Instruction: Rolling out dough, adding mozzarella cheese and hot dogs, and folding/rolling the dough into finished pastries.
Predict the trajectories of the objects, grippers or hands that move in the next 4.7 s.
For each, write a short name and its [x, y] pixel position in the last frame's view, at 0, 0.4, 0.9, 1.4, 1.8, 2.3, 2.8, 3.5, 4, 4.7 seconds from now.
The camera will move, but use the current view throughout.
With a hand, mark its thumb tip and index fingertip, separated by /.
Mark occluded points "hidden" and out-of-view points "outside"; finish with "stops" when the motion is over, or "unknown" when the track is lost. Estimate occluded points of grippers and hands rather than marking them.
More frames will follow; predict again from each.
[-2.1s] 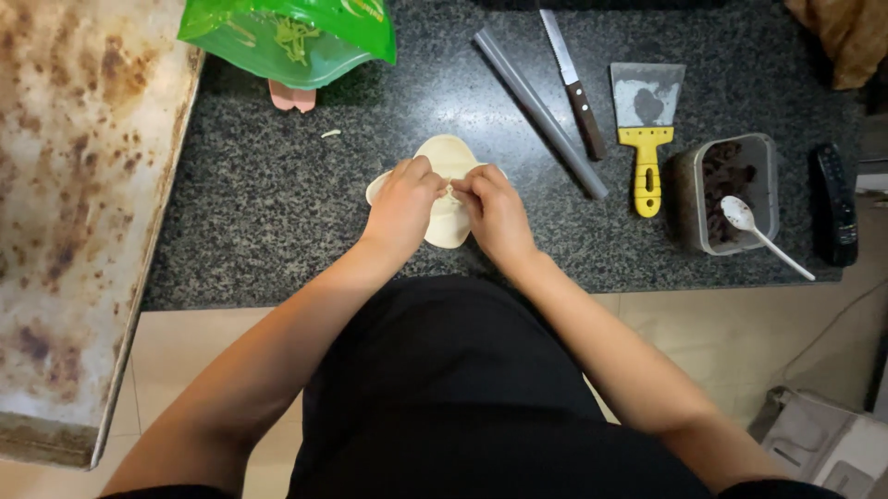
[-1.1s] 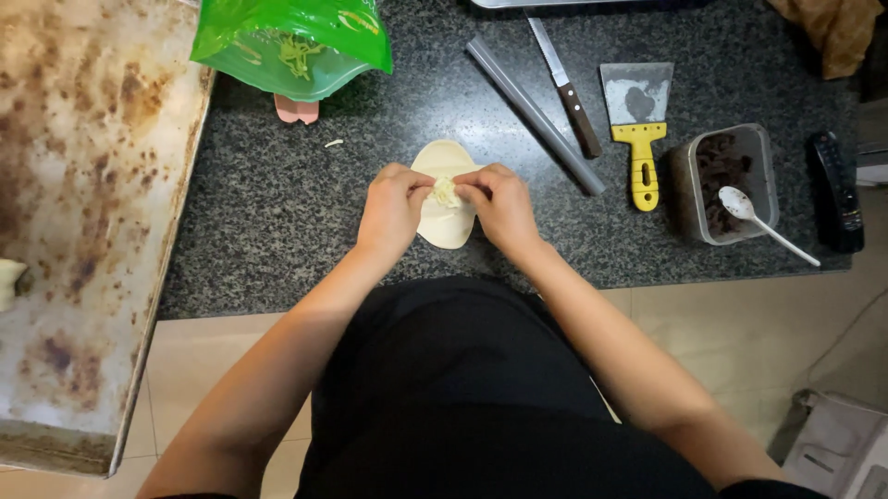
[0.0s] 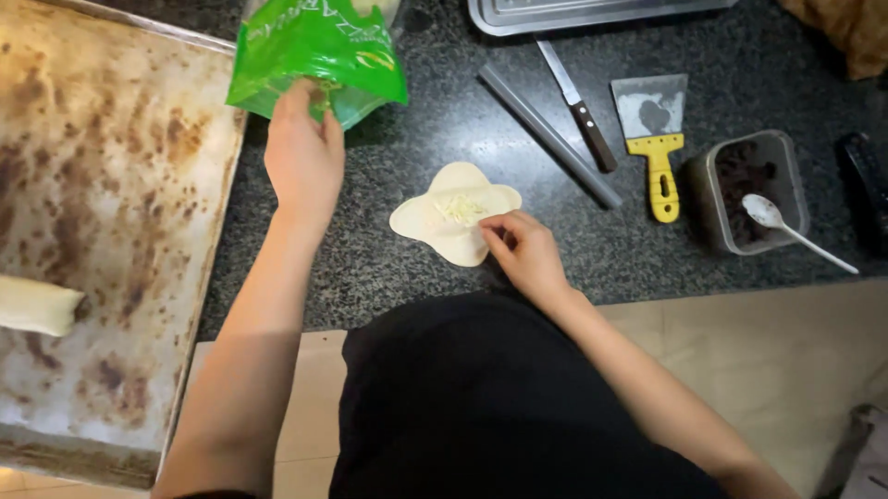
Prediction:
pair of hot dogs: [312, 136] [312, 136] [312, 136] [312, 136] [312, 136] [312, 136] [312, 136] [327, 129] [307, 130] [352, 212]
left hand: [331, 119]/[318, 93] [447, 237]/[457, 196] [455, 258]/[452, 203] [452, 266]/[450, 204] [445, 254]/[448, 196] [440, 250]/[447, 194] [437, 253]/[450, 203] [325, 141]/[325, 128] [308, 140]/[313, 123] [329, 217]/[354, 196]
right hand: [486, 234]/[485, 226] [488, 232]/[481, 202] [463, 253]/[462, 204] [466, 250]/[463, 203] [468, 234]/[462, 196] [467, 234]/[458, 188] [471, 238]/[462, 199] [517, 197]/[508, 187] [487, 220]/[489, 212] [450, 227]/[458, 220]

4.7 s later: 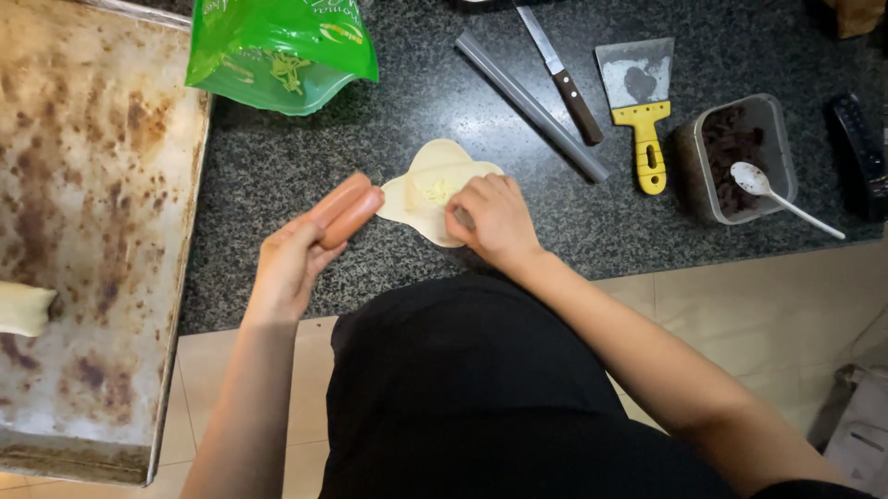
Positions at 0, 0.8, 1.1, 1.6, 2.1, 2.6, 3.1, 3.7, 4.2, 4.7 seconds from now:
pair of hot dogs: [344, 212] [459, 228] [523, 179] [521, 177] [527, 174] [524, 176] [524, 178] [530, 176] [518, 180] [453, 193]
left hand: [320, 220]/[345, 194] [419, 229]/[434, 213] [414, 211]/[406, 197] [411, 192]/[403, 189] [449, 189]/[440, 184] [429, 197]/[425, 191] [421, 169]/[417, 170] [448, 181]/[443, 180] [437, 195]/[432, 186] [403, 185]/[408, 176]
right hand: [447, 220]/[455, 213] [481, 223]/[473, 214] [550, 174]/[536, 171] [549, 171]/[535, 169] [554, 170]/[540, 166] [553, 171]/[541, 170] [551, 172]/[537, 171] [558, 172]/[546, 171] [547, 175]/[534, 173] [473, 182]/[468, 175]

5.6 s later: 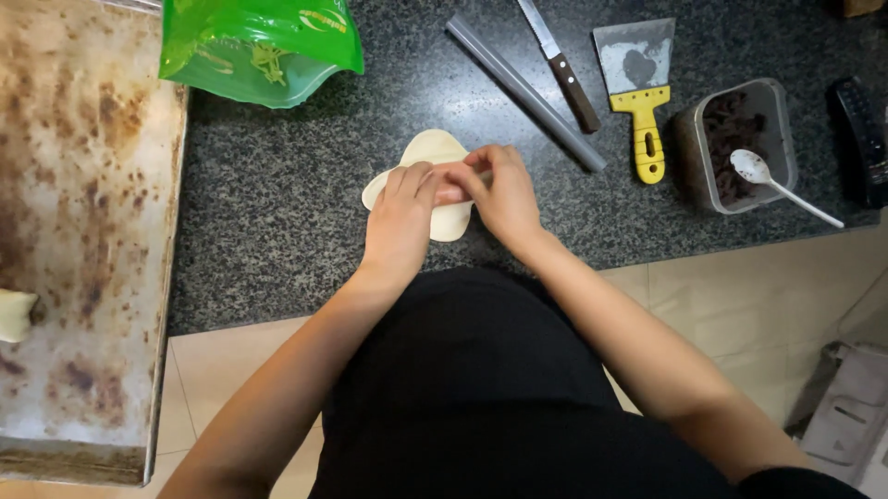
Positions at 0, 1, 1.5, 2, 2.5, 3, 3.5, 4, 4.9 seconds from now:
pair of hot dogs: [447, 184] [435, 200] stops
gray rolling pin: [526, 94] [439, 158] [432, 165] [426, 167] [432, 166] [429, 163] [430, 153] [433, 132] [433, 123]
left hand: [432, 203]/[437, 174] [408, 189]/[418, 168] [380, 143]/[376, 115] [374, 163]/[372, 121] [375, 161]/[368, 111] [371, 158]/[365, 95] [381, 139]/[348, 67] [373, 84]/[359, 97] [383, 76]/[360, 62]
right hand: [456, 176]/[475, 162] [507, 168]/[493, 140] [484, 176]/[462, 156] [484, 174]/[463, 159] [503, 143]/[489, 85] [499, 140]/[485, 78] [487, 96]/[494, 42] [488, 42]/[488, 26] [479, 33]/[483, 21]

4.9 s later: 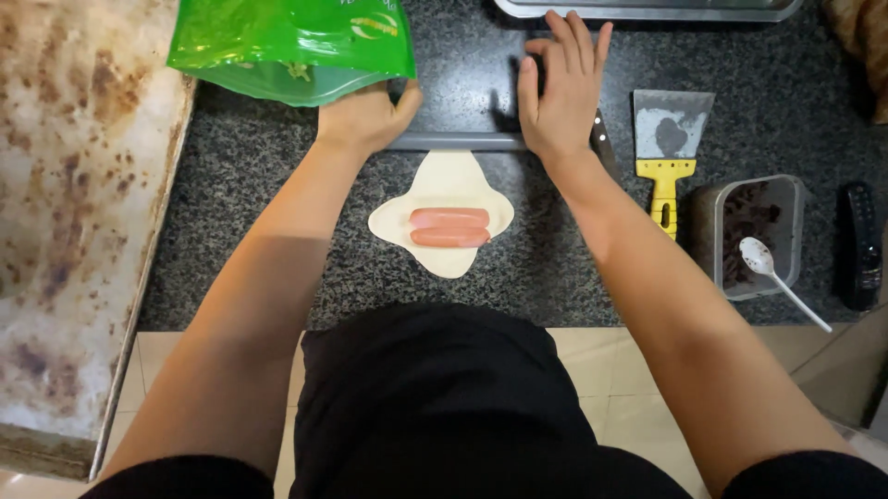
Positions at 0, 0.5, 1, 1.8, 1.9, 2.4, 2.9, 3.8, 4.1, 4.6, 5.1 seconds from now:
flat dough piece: [444, 211] [444, 211] [444, 211] [444, 211] [444, 211] [444, 211] [444, 211] [452, 222] [454, 227] [451, 227] [460, 228]
gray rolling pin: [458, 141] [451, 174] [453, 150] [452, 167] [460, 163] [560, 166] [582, 176] stops
left hand: [416, 82]/[391, 60] [404, 153]/[380, 95] [412, 96]/[377, 75] [403, 138]/[389, 100] [410, 139]/[400, 103] [451, 268]/[470, 236] [437, 252]/[459, 220] [431, 287]/[441, 275] [439, 291]/[441, 281] [419, 289]/[423, 280] [427, 267]/[426, 261]
right hand: [527, 62]/[532, 50] [503, 146]/[519, 118] [508, 98]/[537, 45] [496, 198]/[505, 172] [504, 199]/[516, 174] [582, 220]/[604, 207] [463, 262]/[468, 218] [473, 291]/[471, 280] [464, 301]/[473, 282] [481, 300]/[479, 286] [487, 286]/[492, 280]

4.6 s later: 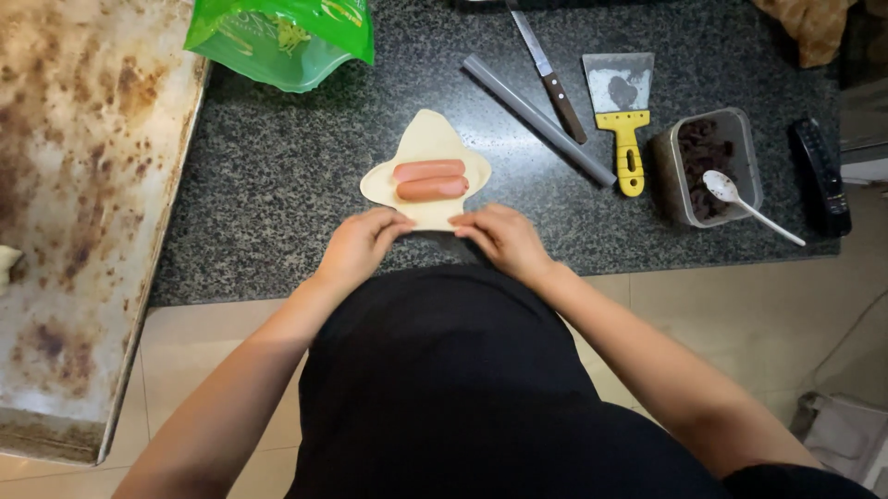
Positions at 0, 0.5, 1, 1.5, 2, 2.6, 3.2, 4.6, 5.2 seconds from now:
flat dough piece: [427, 172] [432, 162] [428, 162] [425, 157] [426, 156] [427, 152] [430, 165] [425, 157] [434, 164]
left hand: [402, 226]/[407, 222] [404, 192]/[404, 190] [408, 159]/[407, 155] [441, 196]/[441, 160] [437, 199]/[443, 162] [421, 170]/[417, 162] [428, 120]/[417, 112] [413, 114]/[413, 111] [413, 184]/[410, 174]
right hand: [460, 233]/[457, 222] [459, 207]/[463, 203] [448, 157]/[452, 142] [451, 164]/[449, 162] [452, 173]/[452, 166] [445, 162]/[446, 156] [440, 124]/[446, 113] [445, 121]/[441, 117] [459, 189]/[458, 179]

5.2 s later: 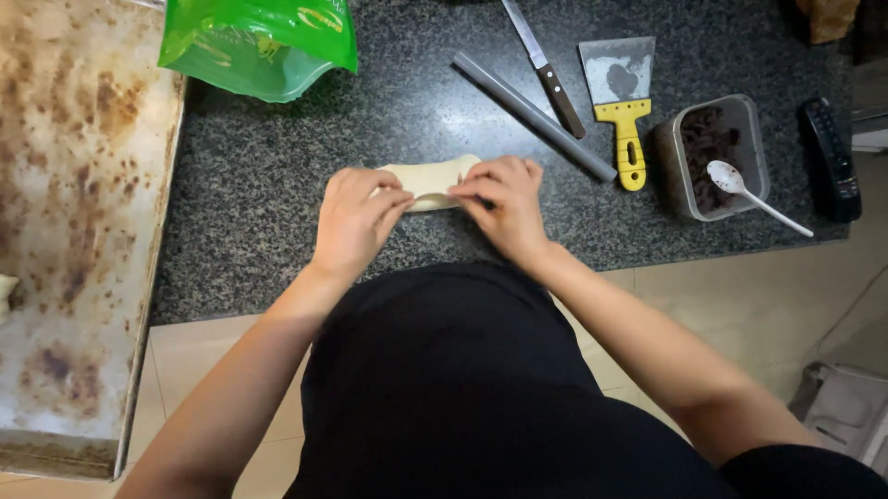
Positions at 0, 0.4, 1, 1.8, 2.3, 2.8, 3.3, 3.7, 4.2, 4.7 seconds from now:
flat dough piece: [429, 182] [428, 192] [427, 188] [419, 188] [415, 187] [416, 187] [419, 183] [424, 180] [453, 172] [448, 178]
left hand: [408, 204]/[404, 195] [407, 231]/[410, 222] [400, 235]/[413, 213] [452, 214]/[449, 163] [462, 212]/[461, 161] [457, 210]/[454, 159] [458, 214]/[455, 154] [457, 208]/[458, 146] [470, 195]/[462, 156] [466, 173]/[460, 156]
right hand: [457, 202]/[455, 193] [457, 225]/[456, 221] [468, 227]/[452, 209] [472, 183]/[466, 163] [466, 201]/[464, 168] [468, 197]/[465, 158] [469, 204]/[462, 166] [473, 206]/[481, 163] [469, 208]/[483, 165] [469, 190]/[474, 155]

